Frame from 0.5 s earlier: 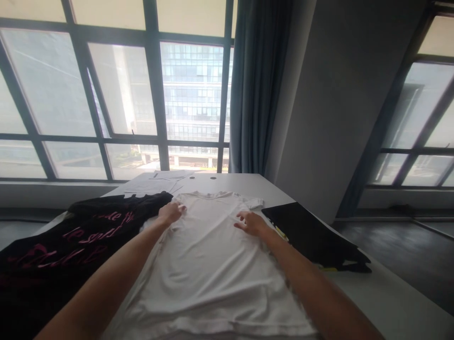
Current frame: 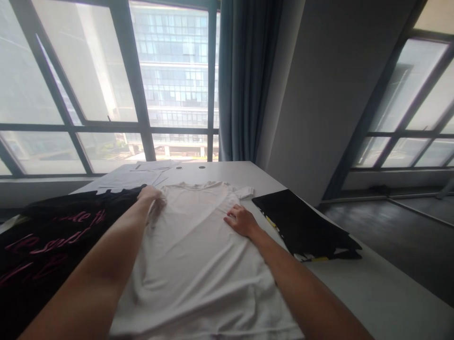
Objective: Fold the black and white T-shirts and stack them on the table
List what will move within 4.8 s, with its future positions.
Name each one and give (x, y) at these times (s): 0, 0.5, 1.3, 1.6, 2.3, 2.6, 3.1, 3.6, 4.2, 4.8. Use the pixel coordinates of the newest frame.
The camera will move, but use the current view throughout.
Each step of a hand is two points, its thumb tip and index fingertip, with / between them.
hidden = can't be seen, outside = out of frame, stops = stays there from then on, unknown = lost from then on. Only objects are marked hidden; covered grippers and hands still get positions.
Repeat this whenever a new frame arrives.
white T-shirt: (199, 241) (210, 243) (201, 244) (204, 242) (201, 247) (208, 245) (208, 246) (206, 256) (213, 245) (212, 236)
right hand: (225, 217)/(227, 216) (225, 217)/(227, 215) (225, 217)/(227, 215) (224, 224)/(225, 219) outside/(185, 303) (194, 269)/(195, 267) (207, 261)/(205, 260) (217, 256)/(216, 254) (228, 239)/(234, 238) (242, 194)/(242, 190)

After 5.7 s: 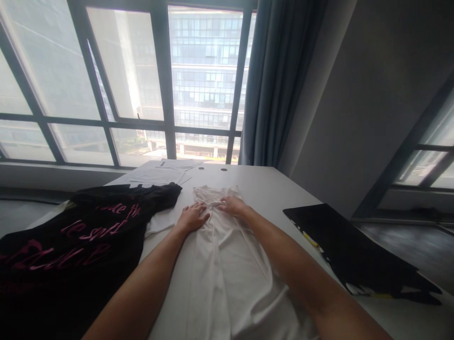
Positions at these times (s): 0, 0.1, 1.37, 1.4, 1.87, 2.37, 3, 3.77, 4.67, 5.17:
white T-shirt: (228, 247) (228, 247) (232, 234) (233, 233) (236, 233) (254, 249) (248, 259) (254, 260) (268, 315) (238, 261)
left hand: (209, 214)/(207, 208) (209, 215)/(208, 208) (217, 227)/(217, 220) (217, 228)/(217, 219) (214, 229)/(217, 223) (244, 301)/(239, 288) outside/(243, 306) (218, 312)/(233, 302) (227, 313)/(215, 298) (218, 248)/(211, 233)
right hand: (217, 208)/(218, 200) (215, 213)/(217, 201) (238, 223)/(243, 211) (239, 222)/(243, 210) (257, 235)/(263, 219) unknown

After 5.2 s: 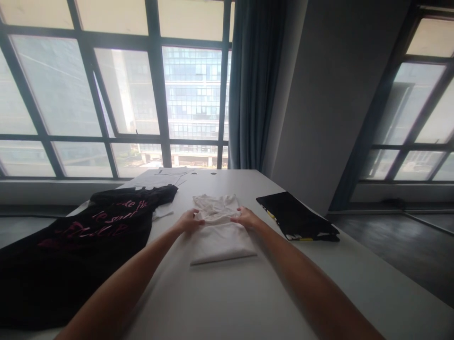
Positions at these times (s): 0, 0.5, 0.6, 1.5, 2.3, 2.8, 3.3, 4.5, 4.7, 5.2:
white T-shirt: (220, 230) (219, 229) (219, 228) (218, 226) (213, 226) (213, 225) (214, 232) (211, 232) (209, 229) (207, 221)
left hand: (205, 221)/(201, 214) (201, 210)/(198, 205) (201, 213)/(198, 205) (220, 231)/(216, 219) (212, 232)/(210, 220) (214, 235)/(213, 223) (207, 212)/(207, 208) (207, 205)/(202, 200) (207, 204)/(201, 199) (205, 200)/(200, 195)
right hand: (231, 221)/(236, 210) (239, 215)/(237, 213) (239, 216)/(237, 214) (219, 229)/(221, 218) (219, 227)/(220, 216) (217, 230)/(219, 217) (217, 212)/(219, 207) (213, 206)/(216, 202) (209, 207)/(213, 202) (205, 213)/(211, 205)

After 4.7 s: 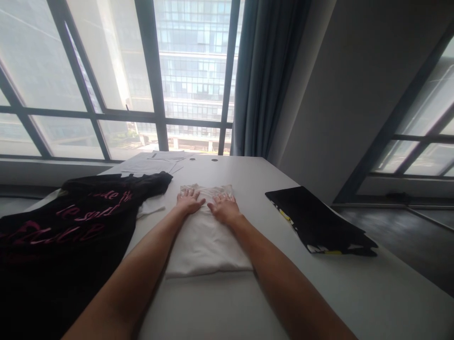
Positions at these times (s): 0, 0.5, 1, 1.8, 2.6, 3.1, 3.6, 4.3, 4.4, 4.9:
white T-shirt: (208, 230) (206, 219) (209, 213) (208, 206) (214, 206) (213, 211) (216, 214) (215, 217) (215, 222) (213, 225)
left hand: (205, 199)/(199, 192) (204, 194)/(198, 186) (199, 242)/(204, 218) (186, 218)/(182, 229) (189, 194)/(190, 195) (197, 188)/(197, 190) (214, 205)/(213, 198) (219, 221)/(214, 209) (219, 225)/(215, 212) (191, 206)/(190, 205)
right hand: (208, 203)/(213, 196) (203, 212)/(211, 200) (220, 208)/(222, 200) (237, 239)/(231, 227) (243, 189)/(240, 194) (239, 198)/(238, 191) (226, 205)/(225, 198) (220, 216)/(223, 207) (222, 214)/(225, 209) (235, 212)/(237, 209)

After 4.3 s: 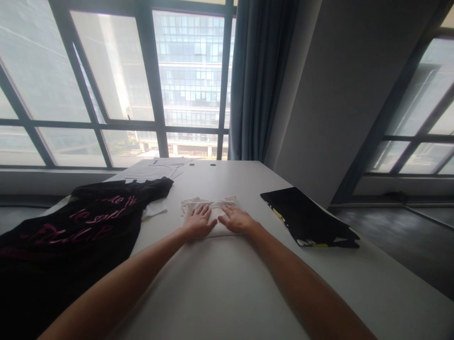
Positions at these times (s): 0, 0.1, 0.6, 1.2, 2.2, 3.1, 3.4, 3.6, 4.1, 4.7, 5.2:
white T-shirt: (214, 217) (214, 222) (212, 225) (209, 216) (206, 219) (209, 220) (212, 220) (214, 220) (246, 199) (303, 203) (310, 206)
left hand: (217, 221)/(213, 210) (217, 224)/(213, 213) (192, 208)/(190, 207) (191, 199)/(191, 198) (201, 217)/(195, 207) (196, 221)/(187, 209) (197, 222)/(190, 210) (198, 223)/(194, 211) (194, 221)/(193, 210) (194, 222)/(194, 215) (194, 223)/(194, 216)
right hand: (218, 216)/(221, 208) (219, 214)/(223, 210) (232, 212)/(233, 210) (230, 202)/(229, 199) (212, 217)/(220, 205) (224, 212)/(235, 203) (227, 209)/(236, 201) (230, 210)/(232, 197) (263, 186)/(260, 179) (321, 204)/(331, 198) (283, 215)/(290, 207)

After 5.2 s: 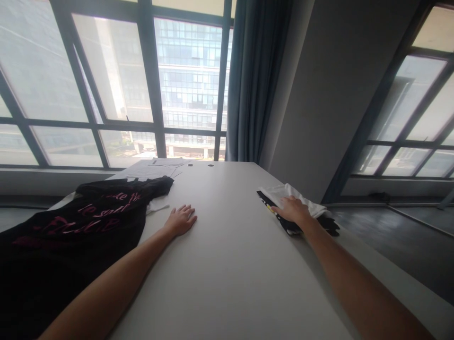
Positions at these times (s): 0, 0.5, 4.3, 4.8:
black T-shirt with pink lettering: (82, 226) (82, 226) (201, 225) (207, 224)
left hand: (196, 216)/(196, 210) (196, 217)/(196, 210) (160, 198)/(152, 197) (203, 200)/(205, 192)
right hand: (276, 209)/(283, 202) (278, 215)/(276, 205) (234, 215)/(237, 205) (234, 219)/(238, 205)

